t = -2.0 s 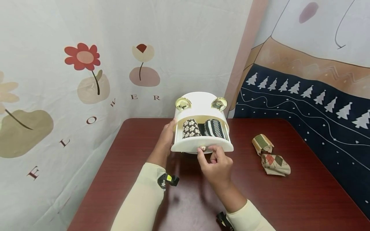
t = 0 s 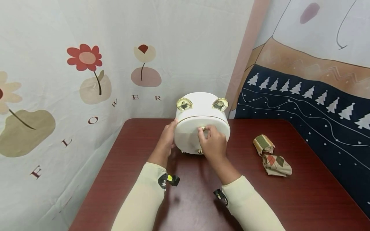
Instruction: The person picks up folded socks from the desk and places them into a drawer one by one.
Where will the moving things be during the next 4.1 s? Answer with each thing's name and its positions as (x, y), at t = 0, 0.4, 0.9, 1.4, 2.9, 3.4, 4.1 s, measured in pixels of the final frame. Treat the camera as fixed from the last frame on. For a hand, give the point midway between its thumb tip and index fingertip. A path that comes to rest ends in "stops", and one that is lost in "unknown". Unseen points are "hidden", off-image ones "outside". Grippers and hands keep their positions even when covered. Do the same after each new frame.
white rectangular drawer with gold knob: (198, 140) (198, 140) (198, 140) (198, 140) (202, 141) (203, 147) (203, 153)
right hand: (198, 129) (198, 128) (197, 129) (197, 135) (196, 146) (197, 154) (198, 162)

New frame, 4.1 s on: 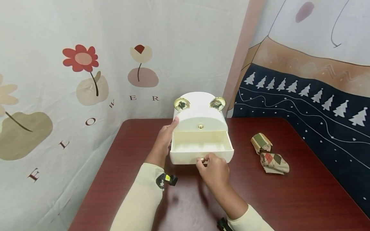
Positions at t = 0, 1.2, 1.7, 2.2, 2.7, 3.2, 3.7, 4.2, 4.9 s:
right hand: (196, 162) (205, 157) (223, 146) (243, 137) (252, 138) (265, 148) (265, 155) (263, 162) (261, 163)

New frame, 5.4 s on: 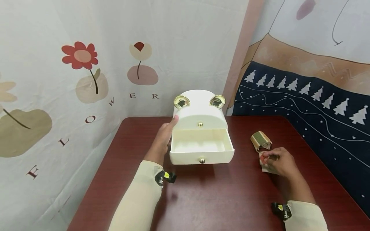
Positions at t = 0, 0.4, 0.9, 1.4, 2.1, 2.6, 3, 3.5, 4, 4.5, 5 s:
folded beige argyle socks: (269, 161) (269, 156) (263, 144) (252, 136) (224, 133) (205, 132) (200, 134) (199, 137) (202, 141) stops
right hand: (260, 159) (257, 153) (252, 144) (245, 133) (220, 131) (207, 133) (202, 136) (199, 138) (202, 137) (202, 141) (199, 151)

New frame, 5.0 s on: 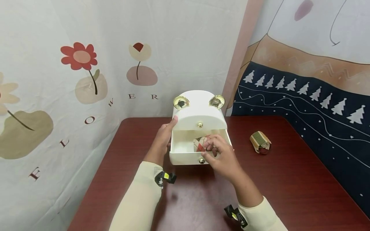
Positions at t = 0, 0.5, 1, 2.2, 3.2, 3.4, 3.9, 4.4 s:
white rectangular drawer with gold knob: (201, 154) (201, 154) (201, 154) (201, 149) (199, 139) stops
right hand: (199, 151) (198, 160) (198, 163) (196, 156) (194, 144) (194, 142) stops

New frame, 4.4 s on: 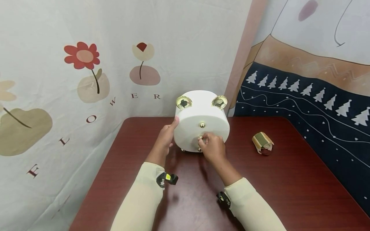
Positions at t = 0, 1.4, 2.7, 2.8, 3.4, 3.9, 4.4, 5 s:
white round-bottomed drawer with gold knob: (199, 148) (199, 147) (200, 151) (200, 152) (201, 155) (202, 159) stops
right hand: (195, 139) (194, 152) (194, 159) (194, 160) (196, 166) (195, 170) (195, 173) (194, 173)

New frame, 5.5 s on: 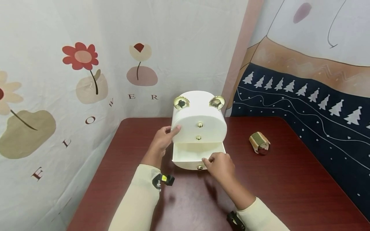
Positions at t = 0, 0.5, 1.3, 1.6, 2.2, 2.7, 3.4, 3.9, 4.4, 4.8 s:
folded green and tan striped socks: (260, 143) (260, 143) (260, 143) (260, 143) (256, 138) (256, 139) (255, 140) (255, 142) (254, 141) (252, 139)
right hand: (200, 163) (217, 150) (249, 137) (249, 138) (248, 140) (249, 142) (249, 143) (249, 143) (248, 142) (246, 139)

